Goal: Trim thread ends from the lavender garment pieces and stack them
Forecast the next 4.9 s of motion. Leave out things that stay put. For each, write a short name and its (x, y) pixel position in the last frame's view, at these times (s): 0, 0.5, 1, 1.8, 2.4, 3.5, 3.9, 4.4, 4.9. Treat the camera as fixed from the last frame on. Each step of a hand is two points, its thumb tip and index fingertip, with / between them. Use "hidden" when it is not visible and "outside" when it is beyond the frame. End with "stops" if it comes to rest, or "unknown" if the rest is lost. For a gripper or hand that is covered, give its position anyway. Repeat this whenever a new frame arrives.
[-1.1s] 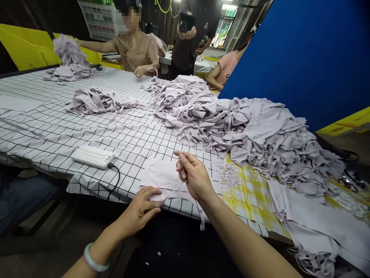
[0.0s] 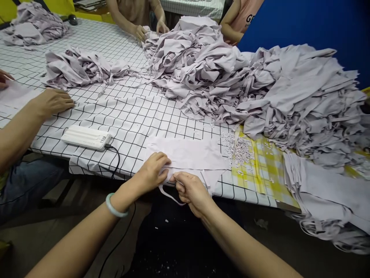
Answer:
lavender strappy garment: (188, 158) (189, 157) (188, 156) (187, 156) (187, 156) (186, 156) (187, 157) (177, 156) (328, 228)
left hand: (165, 168)/(172, 165) (167, 160)/(169, 164) (168, 161)/(168, 165) (168, 160)/(168, 166) (168, 161)/(168, 166) (168, 164)/(168, 166) (160, 162)/(166, 155) (152, 142)/(144, 144) (356, 200)/(322, 184)
right hand: (174, 174)/(173, 181) (174, 163)/(171, 167) (172, 164)/(170, 168) (173, 166)/(171, 169) (173, 165)/(171, 168) (172, 166)/(172, 170) (181, 188)/(180, 188) (212, 142)/(214, 145) outside

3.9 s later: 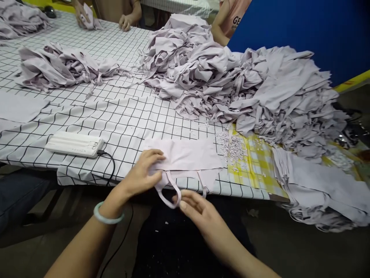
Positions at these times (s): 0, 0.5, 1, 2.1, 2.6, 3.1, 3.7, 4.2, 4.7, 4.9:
lavender strappy garment: (184, 158) (176, 158) (329, 219) (324, 179) stops
lavender strappy garment: hidden hidden hidden hidden (241, 107) (183, 141) (189, 139) (191, 177) (179, 154) (178, 158)
left hand: (158, 166)/(163, 158) (148, 145)/(140, 148) (341, 191)/(311, 178) (327, 182)/(311, 158) (234, 131)/(229, 128) (168, 136)/(162, 128) (149, 130)/(151, 124) (157, 143)/(161, 139) (146, 141)/(151, 127) (139, 142)/(141, 127)
right hand: (183, 192)/(180, 191) (207, 142)/(210, 144) outside unknown

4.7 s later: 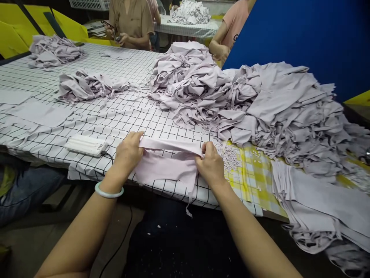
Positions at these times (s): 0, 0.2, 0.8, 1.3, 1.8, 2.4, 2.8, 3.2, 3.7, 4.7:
lavender strappy garment: (169, 161) (168, 163) (174, 169) (174, 174) (181, 162) (184, 162) (180, 158) (174, 160) (173, 160) (172, 155)
left hand: (139, 146)/(145, 135) (135, 148)/(139, 134) (137, 167)/(141, 149) (150, 157)/(143, 157) (154, 167)/(146, 148) (154, 150)/(152, 151) (170, 163)/(176, 155) (200, 195)/(208, 190) (204, 192)/(207, 196) (199, 167)/(196, 171)
right hand: (198, 157)/(197, 154) (205, 161)/(203, 153) (217, 175)/(209, 163) (205, 155)/(208, 157) (218, 170)/(213, 162) (212, 151)/(213, 152) (207, 201)/(205, 205) (216, 220)/(211, 210) (233, 173)/(230, 169) (197, 171)/(194, 163)

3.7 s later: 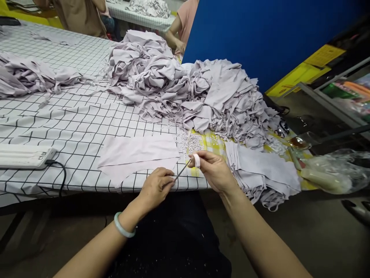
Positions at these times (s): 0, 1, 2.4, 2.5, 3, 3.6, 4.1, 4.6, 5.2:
lavender strappy garment: (139, 155) (136, 150) (138, 150) (138, 150) (138, 149) (139, 149) (144, 154) (140, 157) (124, 158)
left hand: (173, 180)/(176, 183) (163, 158)/(161, 162) (152, 155)/(155, 157) (152, 154)/(155, 157) (153, 154)/(153, 157) (152, 154)/(155, 154) (132, 153)/(137, 144) (109, 189)/(121, 184) (114, 190)/(117, 191)
right hand: (191, 157)/(190, 154) (161, 161)/(159, 155) (158, 157)/(159, 160) (158, 155)/(160, 158) (158, 154)/(160, 156) (157, 157)/(157, 164) (170, 200)/(168, 191) (116, 217)/(113, 220) (117, 142)/(119, 145)

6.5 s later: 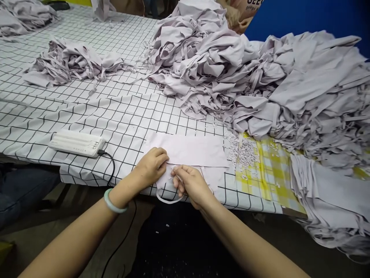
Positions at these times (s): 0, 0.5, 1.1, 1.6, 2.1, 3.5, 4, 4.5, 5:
lavender strappy garment: (186, 155) (185, 154) (185, 154) (185, 153) (185, 153) (181, 154) (172, 149) outside (332, 190)
left hand: (164, 161)/(170, 162) (166, 159)/(167, 161) (165, 158)/(167, 161) (166, 159)/(167, 161) (165, 158)/(167, 161) (150, 142)/(146, 141) (156, 137)/(143, 136) unknown
right hand: (172, 166)/(172, 173) (171, 159)/(170, 163) (170, 160)/(169, 162) (171, 158)/(170, 162) (172, 159)/(170, 162) (212, 141)/(213, 143) (210, 140)/(208, 138) unknown

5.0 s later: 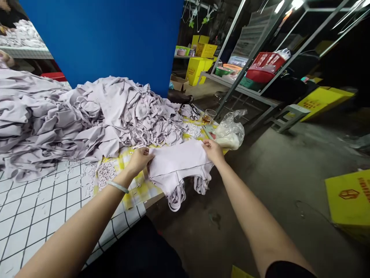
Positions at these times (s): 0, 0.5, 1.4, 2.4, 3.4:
lavender strappy garment: (179, 164) (189, 166) (179, 160) (190, 158) (190, 158)
lavender strappy garment: hidden hidden hidden (83, 150) outside
left hand: (156, 154)/(152, 153) (168, 164)/(163, 151) (205, 162)/(203, 151) (45, 181)/(41, 168) outside
right hand: (202, 142)/(202, 142) (195, 150)/(196, 143) (222, 200)/(223, 203) (67, 133)/(66, 135) (44, 230)/(37, 228)

